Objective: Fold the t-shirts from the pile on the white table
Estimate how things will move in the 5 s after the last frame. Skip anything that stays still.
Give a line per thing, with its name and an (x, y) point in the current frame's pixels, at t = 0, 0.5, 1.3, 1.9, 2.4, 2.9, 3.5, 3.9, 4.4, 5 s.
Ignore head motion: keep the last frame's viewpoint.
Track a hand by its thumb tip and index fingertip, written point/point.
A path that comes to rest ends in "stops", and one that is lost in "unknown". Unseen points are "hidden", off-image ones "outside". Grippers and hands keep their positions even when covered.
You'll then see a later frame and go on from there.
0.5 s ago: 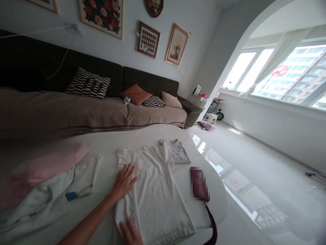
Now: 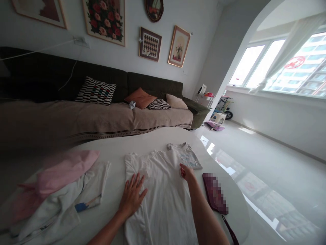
white t-shirt with pink print: (159, 197) (152, 200) (148, 219) (151, 212) (150, 216) outside (147, 219) (145, 222) (152, 205) (149, 216)
left hand: (146, 190)/(144, 177) (146, 191)/(145, 177) (146, 192)/(144, 181) outside outside (131, 219)/(133, 212) (133, 184)/(128, 185) (134, 183)/(129, 184) (120, 242)/(129, 234) (137, 216)/(141, 201)
right hand: (181, 162)/(181, 163) (165, 157)/(165, 157) outside outside outside (183, 228)/(177, 224) (165, 182)/(167, 183) (166, 177)/(168, 177) (187, 232)/(176, 217) (171, 229)/(166, 225)

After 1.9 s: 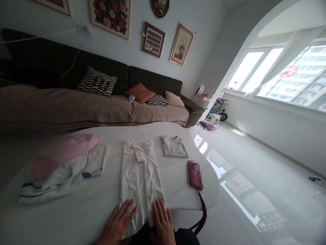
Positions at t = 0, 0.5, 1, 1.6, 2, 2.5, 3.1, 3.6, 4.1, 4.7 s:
white t-shirt with pink print: (141, 182) (141, 184) (140, 195) (138, 187) (136, 187) (142, 174) (140, 184) (148, 193) (149, 193) (146, 193)
left hand: (123, 233)/(137, 208) (116, 239)/(136, 217) (127, 178)/(128, 176) (129, 161)/(125, 162) (129, 160)/(125, 160) (118, 192)/(124, 190) (130, 184)/(134, 175) (141, 206)/(147, 193) (139, 202)/(143, 189) (156, 160)/(155, 161)
right hand: (155, 229)/(152, 204) (165, 226)/(152, 215) (163, 186)/(159, 186) (155, 163)/(157, 164) (155, 158)/(157, 159) (166, 193)/(160, 183) (155, 193)/(152, 191) (172, 176)/(171, 176) (181, 192)/(179, 191) (167, 205)/(169, 203)

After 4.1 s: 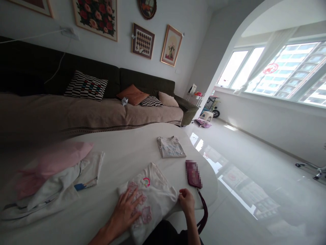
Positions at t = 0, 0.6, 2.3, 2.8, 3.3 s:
white t-shirt with pink print: (149, 199) (146, 200) (146, 200) (169, 188) (169, 147)
left hand: (139, 211)/(142, 196) (154, 164)/(152, 164) (135, 190)/(138, 190) (150, 182)/(159, 174) unknown
right hand: (181, 194)/(180, 193) (168, 210)/(170, 206) unknown

